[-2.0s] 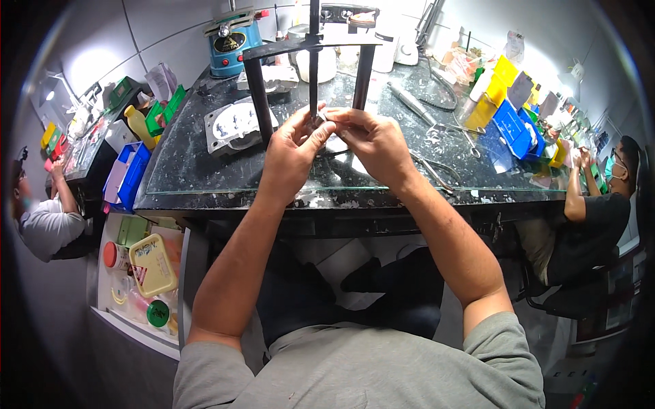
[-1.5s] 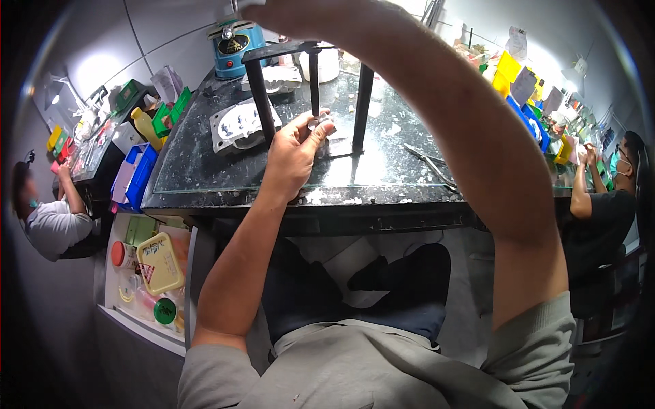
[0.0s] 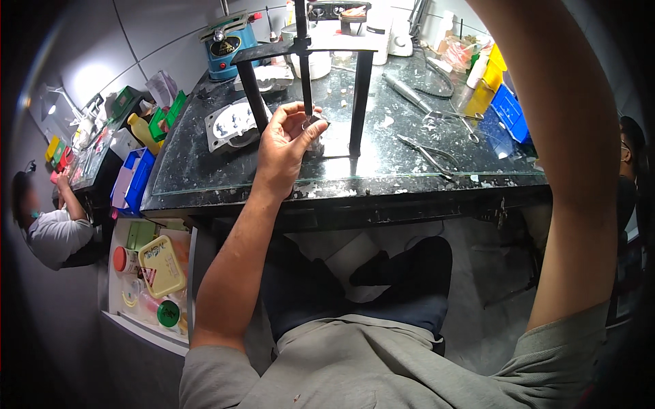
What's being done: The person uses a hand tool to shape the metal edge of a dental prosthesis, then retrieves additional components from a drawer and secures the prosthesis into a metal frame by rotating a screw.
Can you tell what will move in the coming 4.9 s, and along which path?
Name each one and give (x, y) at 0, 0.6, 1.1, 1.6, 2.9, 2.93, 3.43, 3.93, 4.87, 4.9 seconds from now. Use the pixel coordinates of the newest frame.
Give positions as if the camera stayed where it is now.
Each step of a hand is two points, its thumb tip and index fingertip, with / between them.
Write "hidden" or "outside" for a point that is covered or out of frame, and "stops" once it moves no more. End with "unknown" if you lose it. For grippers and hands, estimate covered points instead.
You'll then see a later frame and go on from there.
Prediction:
left hand: (325, 123)/(312, 107) (324, 124)/(317, 109) (318, 124)/(303, 105) (336, 125)/(330, 120) (326, 130)/(323, 132) (328, 129)/(325, 132) stops

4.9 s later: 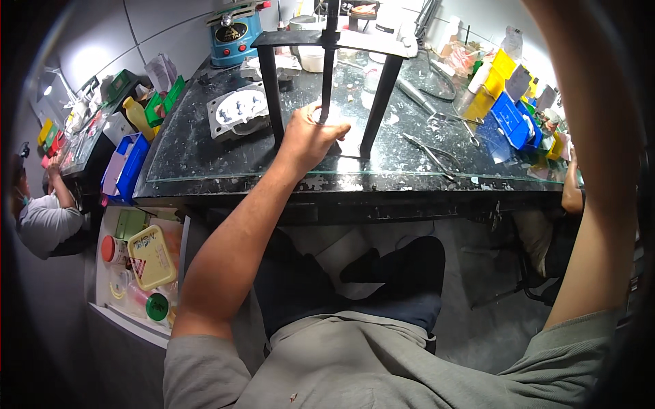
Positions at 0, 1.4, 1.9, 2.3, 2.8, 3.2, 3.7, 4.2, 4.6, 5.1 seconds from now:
black metal screw press frame: (327, 77) (331, 77) (327, 76) (329, 81) (327, 85) (337, 80) (324, 87) (359, 92) (391, 117) (375, 87)
small silver metal cylinder: (319, 117) (323, 118) (321, 120) (324, 123) (323, 126) (331, 124) (319, 136) (330, 134) (340, 142) (314, 93)
left hand: (343, 122)/(337, 127) (349, 123)/(341, 127) (344, 126)/(335, 129) (347, 124)/(342, 125) (345, 126)/(339, 134) (355, 126)/(348, 131) (344, 138)/(333, 151) (350, 128)/(340, 133) (356, 144)/(341, 119) (321, 91)/(302, 96)
right hand: outside outside outside (357, 1)/outside (326, 1)/outside outside (346, 17)/outside (399, 14)/(397, 3) (474, 51)/(464, 41) (478, 59)/(472, 59)

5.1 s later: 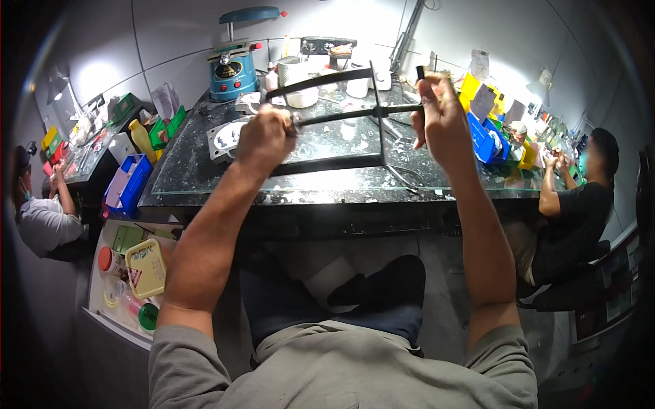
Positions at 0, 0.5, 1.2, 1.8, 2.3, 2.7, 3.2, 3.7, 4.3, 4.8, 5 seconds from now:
black metal screw press frame: (340, 117) (333, 145) (305, 114) (314, 128) (305, 118) (323, 111) (261, 146) (302, 98) (288, 130) (292, 110) (298, 134)
small silver metal cylinder: (293, 125) (281, 151) (255, 124) (265, 143) (257, 128) (282, 137) (270, 132) (258, 127) (256, 149) (251, 127) (262, 152)
left hand: (299, 123)/(283, 127) (303, 162)/(281, 159) (255, 120)/(250, 115) (274, 154)/(264, 153) (258, 117)/(251, 117) (284, 143)/(282, 144) (270, 171)/(263, 178) (265, 127)/(253, 131) (271, 161)/(259, 163) (255, 127)/(247, 125) (285, 164)/(269, 172)
right hand: (421, 83)/(419, 84) (453, 152)/(431, 106) (390, 73)/(374, 100) (376, 100)/(389, 32) (396, 61)/(371, 97) (382, 75)/(387, 59) (375, 176)/(326, 86) (352, 50)/(373, 48) (405, 172)/(338, 66) (365, 47)/(366, 98) (365, 69)/(356, 15)

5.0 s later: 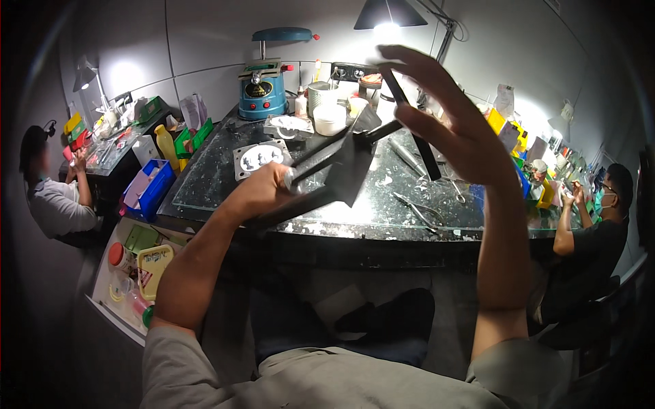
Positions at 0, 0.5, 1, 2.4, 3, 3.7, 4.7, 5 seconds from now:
black metal screw press frame: (325, 166) (351, 176) (347, 160) (370, 153) (370, 159) (370, 158) (396, 204) (393, 185)
small silver metal cylinder: (289, 180) (321, 206) hidden (332, 170) (334, 172) (331, 172) (356, 237) (353, 226)
left hand: (311, 194)/(294, 200) (337, 228)/(319, 229) (341, 192)/(324, 197) (340, 177)/(327, 183) (337, 178)/(330, 180) (338, 174)/(325, 181) (379, 266)/(352, 267) (374, 259)/(355, 258)
right hand: (400, 117)/(393, 57) (448, 186)/(408, 105) (407, 67)/(397, 71) (431, 117)/(424, 126) (434, 125)/(425, 134) (423, 108)/(428, 134) (499, 128)/(457, 123) (501, 98)/(440, 93)

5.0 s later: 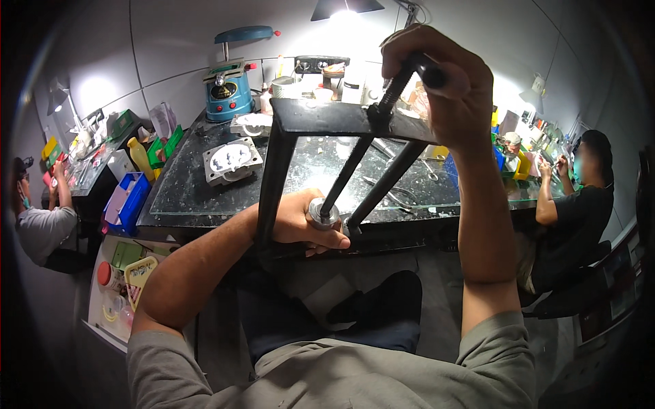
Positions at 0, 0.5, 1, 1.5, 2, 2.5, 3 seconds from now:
black metal screw press frame: (351, 166) (348, 159) (332, 132) (332, 128) (340, 133) (340, 137) (345, 147)
small silver metal cylinder: (322, 213) (322, 211) (295, 159) (313, 162) (315, 162) (328, 168) (327, 165)
left hand: (347, 244)/(328, 245) (347, 242)/(323, 245) (301, 152)/(293, 162) (333, 157)/(321, 169) (330, 166)/(322, 169) (345, 170)/(335, 178) (344, 176)/(342, 169)
right hand: (443, 60)/(387, 68) (364, 49)/(356, 40) (347, 49)/(374, 45) (322, 53)/(333, 48) (348, 56)/(358, 67) (352, 69)/(360, 68) (329, 67)/(331, 61)

